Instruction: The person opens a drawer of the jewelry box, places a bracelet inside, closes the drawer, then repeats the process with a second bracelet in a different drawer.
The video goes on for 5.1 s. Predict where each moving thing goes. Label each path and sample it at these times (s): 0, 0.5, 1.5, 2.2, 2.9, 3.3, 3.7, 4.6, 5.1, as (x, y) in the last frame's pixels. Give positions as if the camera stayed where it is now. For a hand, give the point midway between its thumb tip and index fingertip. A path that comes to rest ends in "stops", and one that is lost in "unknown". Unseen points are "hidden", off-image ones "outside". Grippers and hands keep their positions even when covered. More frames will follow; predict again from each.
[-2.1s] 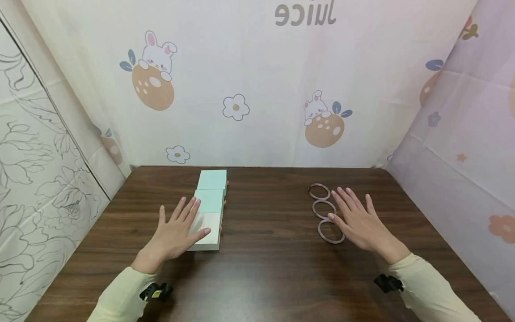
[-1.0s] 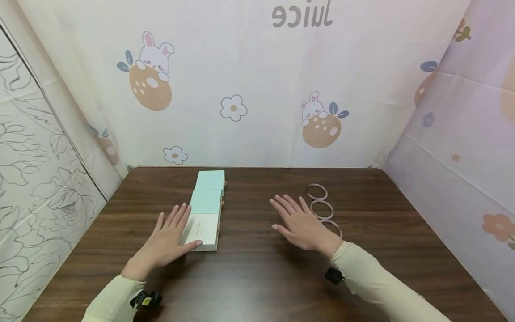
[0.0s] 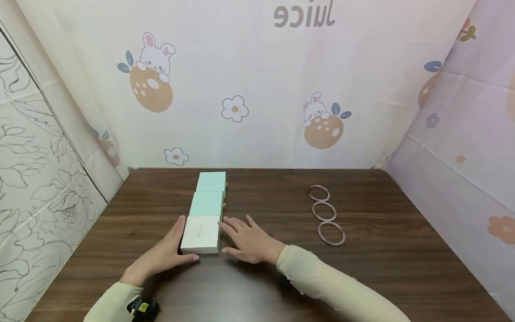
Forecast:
white jewelry box with sliding drawer: (200, 234) (200, 234) (201, 235) (202, 231) (219, 226) (236, 224) (249, 229) (259, 235) (258, 235)
left hand: (197, 237) (198, 235) (200, 235) (202, 231) (218, 226) (235, 224) (248, 228) (257, 235) (257, 235)
right hand: (228, 237) (218, 244) (221, 239) (223, 236) (238, 232) (253, 231) (268, 235) (276, 242) (277, 242)

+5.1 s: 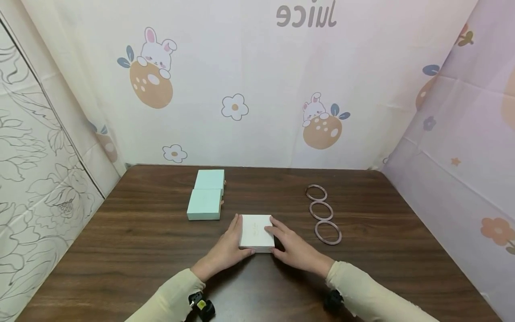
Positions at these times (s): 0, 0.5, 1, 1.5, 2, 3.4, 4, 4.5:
right hand: (275, 240) (286, 230) (283, 235) (281, 232) (282, 234) (286, 235) stops

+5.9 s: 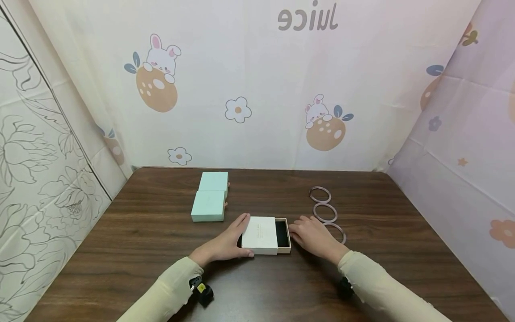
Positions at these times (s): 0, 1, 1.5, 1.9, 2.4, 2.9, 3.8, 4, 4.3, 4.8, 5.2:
right hand: (298, 236) (302, 236) (303, 235) (304, 235) (306, 236) (308, 236) (312, 237) (313, 237) (313, 237) (325, 233) (343, 232)

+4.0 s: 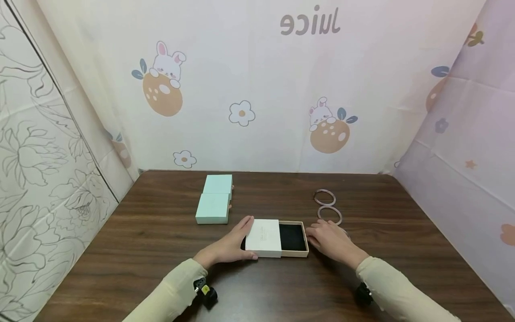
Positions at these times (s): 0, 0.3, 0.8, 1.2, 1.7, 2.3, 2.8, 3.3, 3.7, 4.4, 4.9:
pale purple bangle bracelet: (339, 238) (339, 238) (339, 238) (339, 238) (339, 238) (339, 238) (337, 237) (336, 235) (331, 231) (319, 229) (310, 227)
right hand: (316, 240) (316, 240) (329, 236) (347, 235) (356, 237) (356, 238) (357, 236) (356, 234) (352, 230) (340, 229) (331, 228)

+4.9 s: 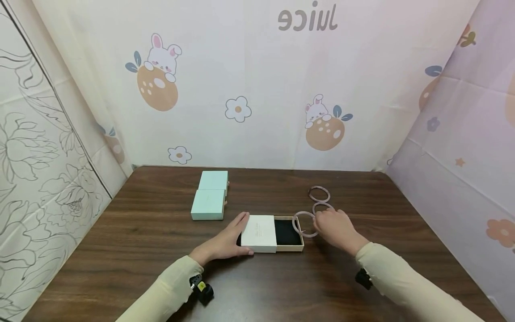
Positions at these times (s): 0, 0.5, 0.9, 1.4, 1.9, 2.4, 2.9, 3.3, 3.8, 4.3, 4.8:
pale purple bangle bracelet: (306, 224) (297, 225) (294, 227) (289, 229) (286, 231) (285, 232) (284, 231) (279, 232) stops
right hand: (327, 224) (319, 224) (316, 224) (312, 226) (308, 227) (307, 229) (307, 230) (312, 229) (312, 235) (309, 236) (305, 236)

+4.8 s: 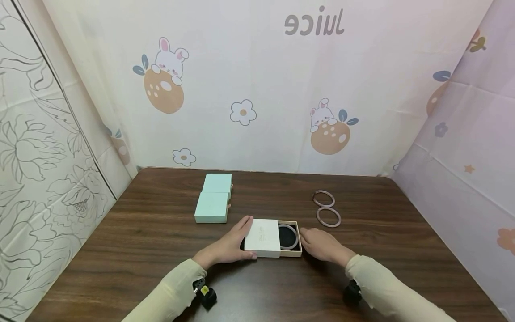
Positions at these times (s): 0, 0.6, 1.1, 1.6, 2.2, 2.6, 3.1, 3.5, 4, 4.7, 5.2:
right hand: (309, 241) (305, 240) (304, 240) (302, 240) (298, 240) (297, 240) (295, 240) (291, 240) stops

